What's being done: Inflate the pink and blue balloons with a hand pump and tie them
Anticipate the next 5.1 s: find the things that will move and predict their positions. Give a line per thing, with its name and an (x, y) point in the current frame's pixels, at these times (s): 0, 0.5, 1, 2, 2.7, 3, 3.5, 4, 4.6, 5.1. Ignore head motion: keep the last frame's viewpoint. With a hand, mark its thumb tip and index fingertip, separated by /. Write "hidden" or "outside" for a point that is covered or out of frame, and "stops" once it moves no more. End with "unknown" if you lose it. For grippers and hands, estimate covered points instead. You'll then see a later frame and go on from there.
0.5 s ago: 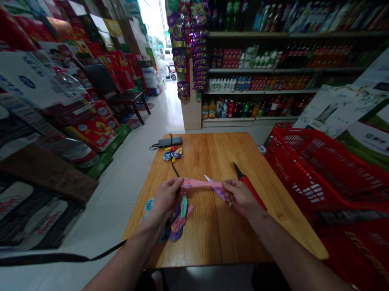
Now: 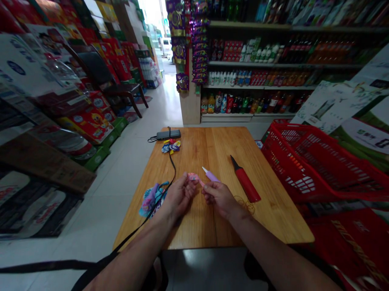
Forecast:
pink balloon: (193, 178) (195, 184) (180, 171) (179, 170) (181, 172) (182, 174) (181, 173) (181, 173) (169, 168) (149, 165)
red hand pump with black nozzle: (246, 182) (246, 182) (242, 176) (216, 185) (213, 186) (212, 185) (209, 185) (208, 184) (211, 173) (220, 170)
left hand: (190, 175)/(192, 178) (201, 183)/(201, 188) (183, 171)/(181, 170) (182, 170)/(180, 169) (186, 173)/(184, 172) (187, 174)/(185, 173) (188, 173)/(189, 173) (187, 173)/(189, 172) (175, 166)/(176, 165) (170, 164)/(170, 164)
right hand: (202, 185)/(204, 189) (200, 188)/(201, 188) (242, 183)/(247, 180) (224, 194)/(219, 180) (222, 193)/(216, 179) (221, 193)/(214, 178) (220, 190)/(211, 176) (218, 188)/(210, 176) (228, 172)/(229, 175) (242, 167)/(244, 173)

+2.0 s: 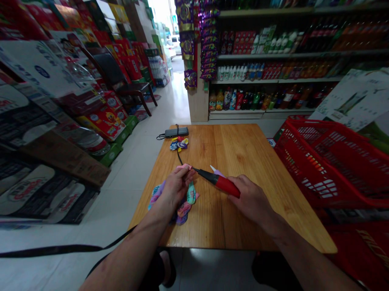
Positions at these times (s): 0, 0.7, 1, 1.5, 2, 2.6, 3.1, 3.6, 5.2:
pink balloon: (186, 168) (188, 170) (189, 172) (188, 171) (188, 171) (177, 166) (157, 162) (158, 162) (166, 166)
red hand pump with black nozzle: (224, 184) (221, 185) (220, 185) (217, 184) (216, 183) (219, 172) (229, 169) (232, 170) (215, 177)
left hand: (189, 168)/(187, 167) (193, 171)/(191, 170) (194, 172)/(192, 171) (195, 171)/(196, 171) (194, 171)/(197, 170) (183, 164)/(183, 163) (178, 162)/(177, 162) (174, 161)/(173, 161) (187, 169)/(189, 169)
right hand: (233, 194)/(228, 179) (231, 193)/(224, 179) (230, 193)/(222, 177) (229, 190)/(220, 176) (227, 188)/(218, 175) (238, 171)/(238, 175) (253, 166)/(255, 173) (259, 167)/(255, 167) (229, 175)/(231, 179)

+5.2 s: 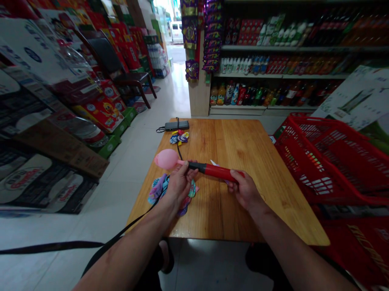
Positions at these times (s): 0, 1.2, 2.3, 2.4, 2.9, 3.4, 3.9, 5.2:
pink balloon: (167, 159) (166, 157) (165, 156) (160, 155) (157, 155) (166, 157) (155, 152) (163, 155)
red hand pump with black nozzle: (216, 171) (218, 166) (219, 166) (222, 164) (231, 164) (219, 166) (229, 162) (221, 165)
left hand: (188, 162)/(190, 162) (188, 160)/(190, 159) (186, 159)/(189, 158) (184, 158)/(185, 157) (180, 158)/(181, 157) (189, 162)/(192, 161) (179, 156)/(179, 156) (182, 157)/(186, 157)
right hand: (231, 170)/(232, 173) (234, 164)/(235, 165) (237, 165)/(238, 165) (241, 164)/(242, 164) (251, 161)/(253, 163) (236, 166)/(237, 165) (252, 160)/(252, 161) (237, 165)/(241, 164)

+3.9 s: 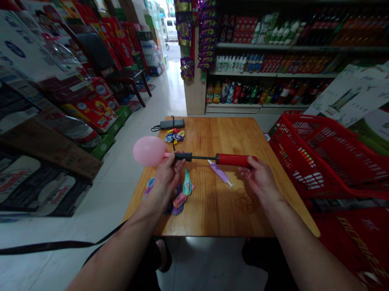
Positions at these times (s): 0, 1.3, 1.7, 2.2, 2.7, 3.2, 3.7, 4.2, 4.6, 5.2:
pink balloon: (150, 151) (157, 154) (152, 152) (159, 152) (150, 150) (161, 153) (152, 151) (166, 156) (162, 154) (152, 152)
red hand pump with black nozzle: (224, 159) (217, 163) (219, 163) (211, 165) (223, 160) (211, 167) (222, 161) (214, 168) (215, 165) (226, 161)
left hand: (174, 154)/(174, 154) (177, 155)/(181, 156) (175, 155)/(179, 154) (179, 157)/(184, 157) (171, 152)/(172, 153) (180, 158)/(185, 159) (173, 153)/(171, 155) (183, 160)/(188, 160) (178, 157)/(182, 157) (171, 155)/(171, 155)
right hand: (247, 157)/(246, 158) (232, 162)/(236, 161) (235, 162)/(240, 161) (229, 166)/(230, 164) (245, 159)/(246, 161) (228, 167)/(229, 167) (245, 159)/(245, 161) (228, 169)/(230, 168) (232, 164)/(232, 165) (248, 158)/(250, 157)

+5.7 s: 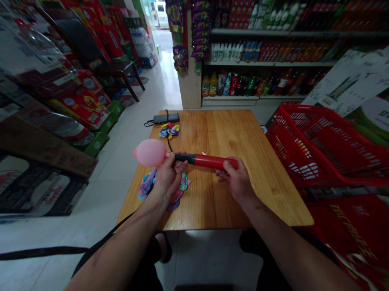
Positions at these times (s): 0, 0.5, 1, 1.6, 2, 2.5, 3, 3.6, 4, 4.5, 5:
pink balloon: (151, 153) (153, 149) (153, 153) (137, 149) hidden hidden hidden hidden hidden (149, 152) (139, 149)
red hand pump with black nozzle: (206, 161) (207, 161) (207, 160) (218, 153) (218, 154) (220, 154) (217, 155) (214, 156) (209, 158) (203, 165) (210, 157)
left hand: (173, 154)/(177, 153) (172, 152)/(176, 151) (172, 153)/(174, 152) (159, 146)/(160, 147) (159, 147)/(164, 145) (156, 146)/(161, 146) (162, 149)/(165, 148) (158, 149)/(161, 148) (154, 148)/(153, 148) (169, 153)/(173, 154) (160, 148)/(162, 149)
right hand: (226, 160)/(228, 158) (225, 160)/(227, 160) (226, 159)/(227, 160) (244, 152)/(245, 153) (243, 153)/(245, 153) (244, 152)/(246, 153) (242, 154)/(245, 153) (238, 156)/(240, 154) (235, 158)/(236, 156) (221, 166)/(222, 164) (232, 155)/(234, 154)

